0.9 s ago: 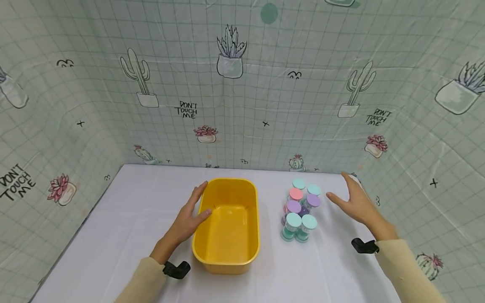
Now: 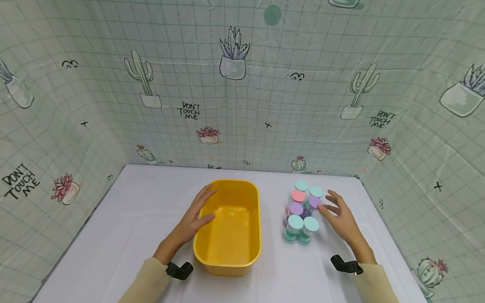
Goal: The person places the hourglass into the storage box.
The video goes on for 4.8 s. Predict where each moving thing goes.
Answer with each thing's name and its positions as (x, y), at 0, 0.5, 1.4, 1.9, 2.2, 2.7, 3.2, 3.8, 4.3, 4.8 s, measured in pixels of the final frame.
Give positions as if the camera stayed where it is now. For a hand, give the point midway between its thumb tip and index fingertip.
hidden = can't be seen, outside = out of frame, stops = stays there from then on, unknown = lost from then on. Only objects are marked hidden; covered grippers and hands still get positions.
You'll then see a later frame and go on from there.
purple hourglass: (311, 208) (311, 208) (311, 208) (324, 195) (310, 182) (262, 174) (236, 193) (227, 202) (223, 205) (221, 205)
right hand: (323, 197) (318, 203) (315, 203) (328, 188) (315, 174) (269, 167) (240, 185) (230, 195) (225, 198) (223, 197)

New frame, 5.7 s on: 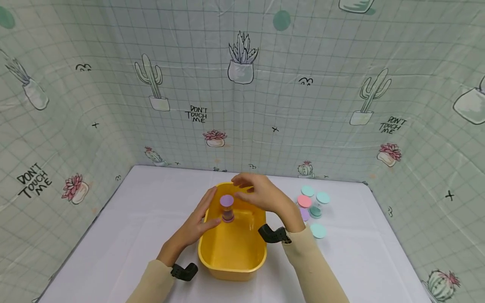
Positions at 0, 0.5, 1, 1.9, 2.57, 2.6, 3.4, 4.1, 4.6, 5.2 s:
teal hourglass: (317, 234) (317, 234) (317, 234) (317, 234) (317, 234) (317, 234) (311, 236) (317, 239) (318, 242) (287, 227)
right hand: (236, 189) (261, 195) (302, 210) (316, 230) (316, 228) (315, 228) (312, 227) (320, 230) (321, 233) (291, 222)

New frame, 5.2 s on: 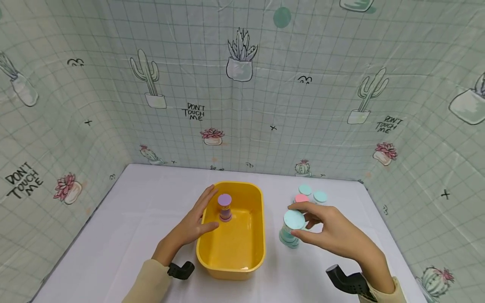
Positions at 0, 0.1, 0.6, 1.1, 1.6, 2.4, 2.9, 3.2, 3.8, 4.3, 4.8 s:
teal hourglass: (290, 227) (284, 226) (253, 219) (245, 209) (242, 207) stops
right hand: (291, 222) (286, 220) (253, 214) (244, 202) (242, 203) (241, 205) (240, 206) (240, 205) (250, 188) (296, 180) (320, 185)

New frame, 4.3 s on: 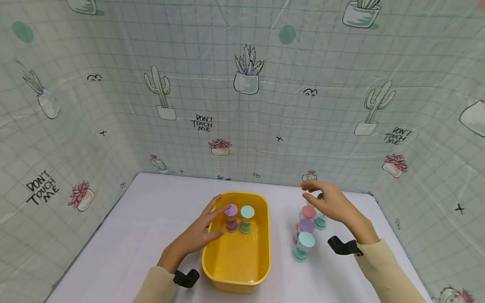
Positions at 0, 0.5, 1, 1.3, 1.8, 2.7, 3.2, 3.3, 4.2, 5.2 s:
teal hourglass: (322, 219) (322, 219) (322, 219) (325, 215) (324, 215) (322, 215) (329, 214) (332, 210) (324, 187) (249, 204)
right hand: (303, 190) (328, 195) (324, 205) (323, 207) (323, 208) (322, 207) (328, 204) (331, 201) (323, 177) (247, 198)

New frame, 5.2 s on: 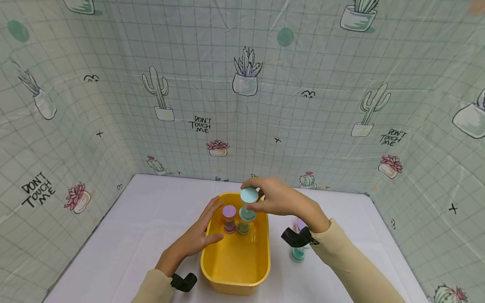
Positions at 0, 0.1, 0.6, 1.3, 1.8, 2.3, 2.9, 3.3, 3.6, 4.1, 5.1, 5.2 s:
teal hourglass: (249, 205) (244, 208) (231, 223) (227, 232) stops
right hand: (246, 199) (241, 203) (228, 218) (226, 227) (227, 230) (227, 232) (226, 227) (236, 217) (256, 213) (299, 225) (308, 240) (307, 240)

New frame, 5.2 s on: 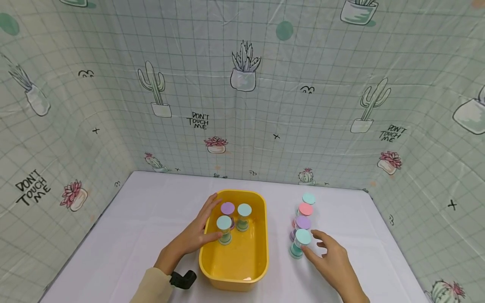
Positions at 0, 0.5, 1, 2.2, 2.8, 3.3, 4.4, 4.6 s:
teal hourglass: (299, 244) (298, 244) (294, 247) (295, 242) (277, 215) (264, 208) (239, 225) (242, 227)
right hand: (305, 237) (301, 235) (294, 237) (291, 231) (278, 208) (268, 200) (241, 221) (242, 224)

